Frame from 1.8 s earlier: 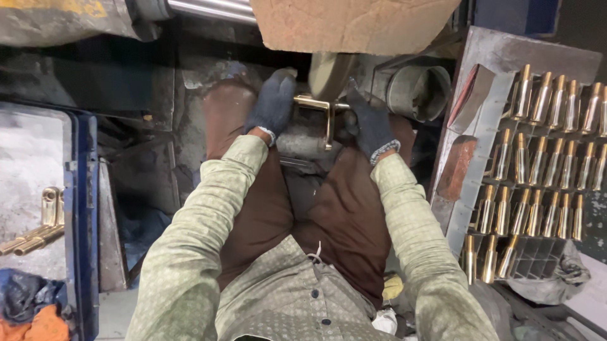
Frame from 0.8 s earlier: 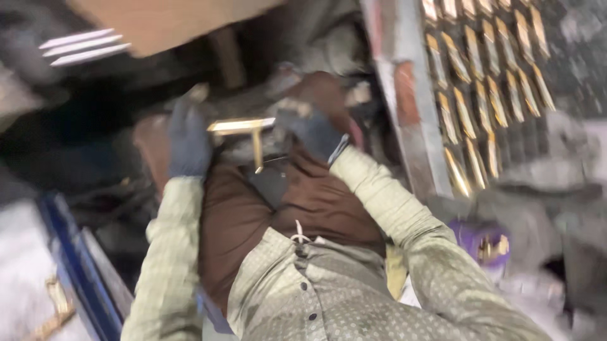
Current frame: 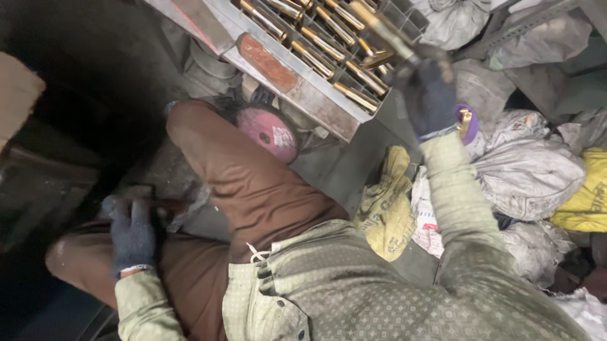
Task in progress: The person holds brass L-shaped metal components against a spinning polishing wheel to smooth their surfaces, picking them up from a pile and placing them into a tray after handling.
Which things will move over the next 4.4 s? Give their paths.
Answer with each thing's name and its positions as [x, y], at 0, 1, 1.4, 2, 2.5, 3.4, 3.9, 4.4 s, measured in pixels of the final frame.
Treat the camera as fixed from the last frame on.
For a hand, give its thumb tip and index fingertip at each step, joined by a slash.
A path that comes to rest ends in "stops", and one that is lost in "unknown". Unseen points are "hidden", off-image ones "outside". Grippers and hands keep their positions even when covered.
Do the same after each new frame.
brass L-shaped handle: [379, 30] [390, 48] [377, 35] stops
reddish-brown polishing compound bar: [267, 63] [267, 63] [267, 63] [267, 63] [242, 26] [130, 160] [183, 32] [240, 13]
short steel rod: [407, 53] [412, 62] [409, 69] [299, 80] [295, 82] [286, 86] hidden hidden
left hand: [144, 195]/[139, 189] [159, 195]/[142, 185] [154, 187]/[140, 176] [154, 175]/[140, 167] [152, 166]/[140, 162] [121, 158]/[131, 148] [159, 161]/[154, 155] [157, 162]/[151, 157]
right hand: [429, 65]/[422, 52] [419, 67]/[419, 60] [413, 76]/[416, 73] [302, 90]/[306, 73] [243, 40]/[259, 9] [138, 152]/[136, 154] [204, 50]/[205, 6] [260, 46]/[258, 12]

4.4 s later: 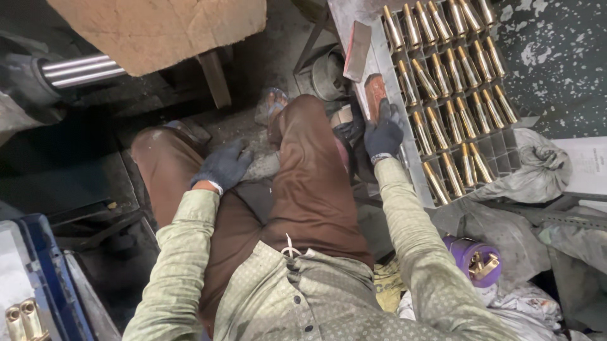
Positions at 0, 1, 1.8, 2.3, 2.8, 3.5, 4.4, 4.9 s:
brass L-shaped handle: hidden outside outside outside outside outside [134, 237] [231, 135]
reddish-brown polishing compound bar: [376, 96] [349, 119] stops
left hand: [251, 153]/[245, 146] [22, 273]/outside [267, 135]/[258, 125] [251, 144]/[236, 129] [69, 252]/[48, 247] outside [207, 195]/[204, 183] [189, 116]/[234, 122]
right hand: [370, 123]/[386, 102] [234, 182]/[233, 159] [219, 137]/[202, 147] [239, 128]/[224, 128] [194, 176]/[180, 183] [226, 153]/[225, 170] [215, 199]/[204, 165] [265, 139]/[251, 136]

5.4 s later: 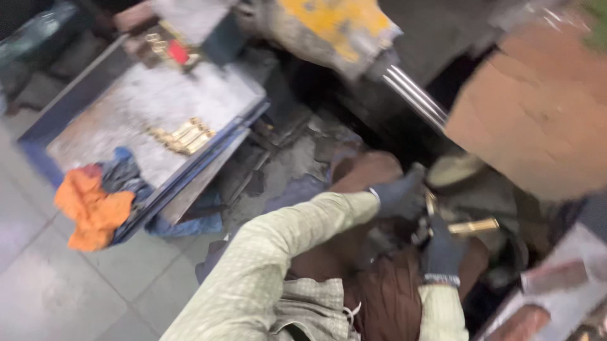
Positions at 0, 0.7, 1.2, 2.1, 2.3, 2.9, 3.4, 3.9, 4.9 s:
brass L-shaped handle: [453, 225] [443, 222] [429, 269] [444, 213] [441, 209] [436, 208] [427, 206] stops
left hand: [423, 166]/[431, 194] [430, 165]/[435, 198] [416, 230]/[417, 248] [418, 185]/[417, 191] [415, 183]/[413, 189] [416, 182]/[415, 186] [416, 182]/[415, 188] [415, 180]/[412, 187] [417, 178]/[415, 193]
right hand: [432, 214]/[428, 219] [444, 208]/[436, 207] [420, 264]/[427, 258] [443, 218]/[459, 214] [439, 215]/[445, 214] [441, 214]/[445, 217] [441, 216]/[439, 224] [443, 214]/[438, 222] [438, 229]/[439, 216]

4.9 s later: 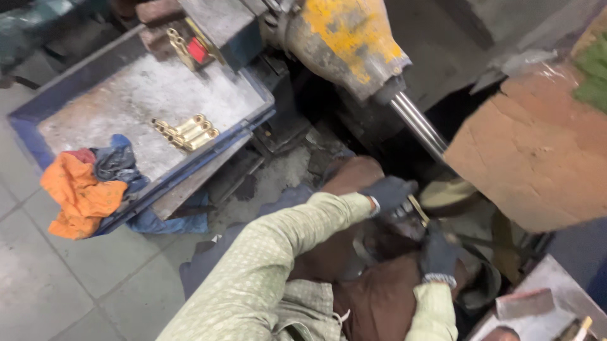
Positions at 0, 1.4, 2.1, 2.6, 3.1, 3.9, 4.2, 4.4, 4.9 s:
brass L-shaped handle: [420, 212] [443, 299] [429, 242] [409, 249] [403, 242] [407, 233] [411, 227] [418, 237] [405, 303]
left hand: [414, 184]/[411, 199] [443, 247]/[447, 254] [423, 209]/[426, 221] [426, 229]/[429, 230] [415, 215]/[411, 222] [389, 218]/[394, 212] [398, 214]/[400, 211] [413, 221]/[413, 229] [423, 264]/[431, 278]
right hand: [430, 236]/[431, 224] [436, 308]/[456, 301] [435, 243]/[443, 250] [430, 261]/[416, 253] [421, 253]/[413, 247] [440, 239]/[429, 232] [448, 230]/[434, 224] [437, 248]/[436, 239] [394, 316]/[418, 317]

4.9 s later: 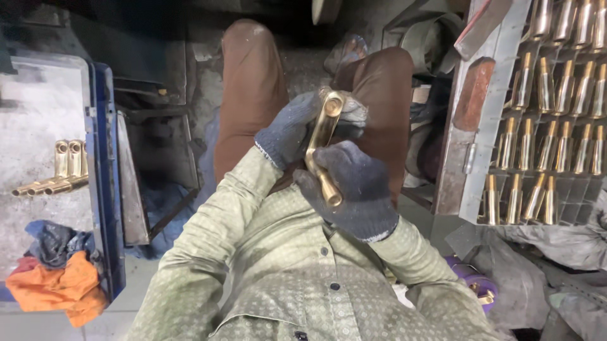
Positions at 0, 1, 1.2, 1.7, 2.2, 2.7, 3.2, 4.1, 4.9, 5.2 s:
brass L-shaped handle: [319, 150] [313, 150] [313, 151] [316, 152] [319, 152] [317, 154] [321, 156] [325, 146] [341, 112] [330, 97]
left hand: [321, 96]/[343, 99] [318, 102]/[332, 99] [321, 101]/[338, 98] [328, 102]/[342, 104] [330, 113]/[345, 104] [326, 100]/[340, 98] [312, 94]/[339, 90] [311, 96]/[336, 95] [315, 78]/[333, 77] [302, 64]/[317, 61]
right hand: [297, 175]/[313, 157] [290, 198]/[322, 156] [294, 205]/[323, 153] [306, 194]/[339, 152] [303, 195]/[311, 159] [319, 188]/[357, 159] [366, 176]/[372, 148] [368, 145]/[378, 122] [326, 121]/[321, 110] [307, 109]/[299, 108]

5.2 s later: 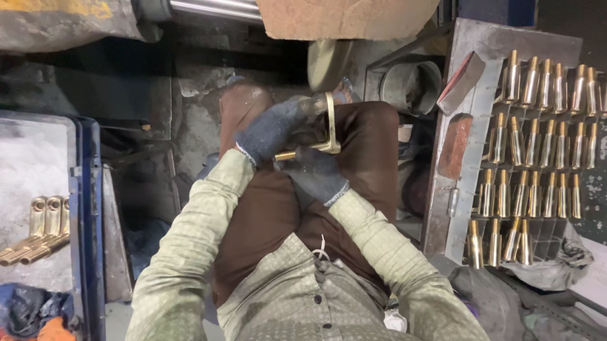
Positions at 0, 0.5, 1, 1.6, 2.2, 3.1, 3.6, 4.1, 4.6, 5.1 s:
brass L-shaped handle: [329, 140] [323, 129] [323, 116] [342, 169] [362, 189] [318, 122] [313, 112] [316, 121] [309, 114] [339, 150]
left hand: [302, 112]/[315, 107] [288, 83]/[312, 97] [282, 81]/[301, 89] [294, 126]/[327, 123] [316, 134]/[337, 143] [274, 86]/[300, 88] [274, 72]/[301, 75] [270, 87]/[295, 92] [275, 82]/[294, 82] [315, 129]/[326, 116]
right hand: [306, 150]/[297, 149] [298, 123]/[289, 121] [273, 115]/[280, 102] [302, 189]/[295, 179] [323, 210]/[320, 196] [295, 142]/[299, 140] [296, 129]/[297, 132] [302, 151]/[309, 145] [299, 135]/[304, 129] [318, 176]/[326, 155]

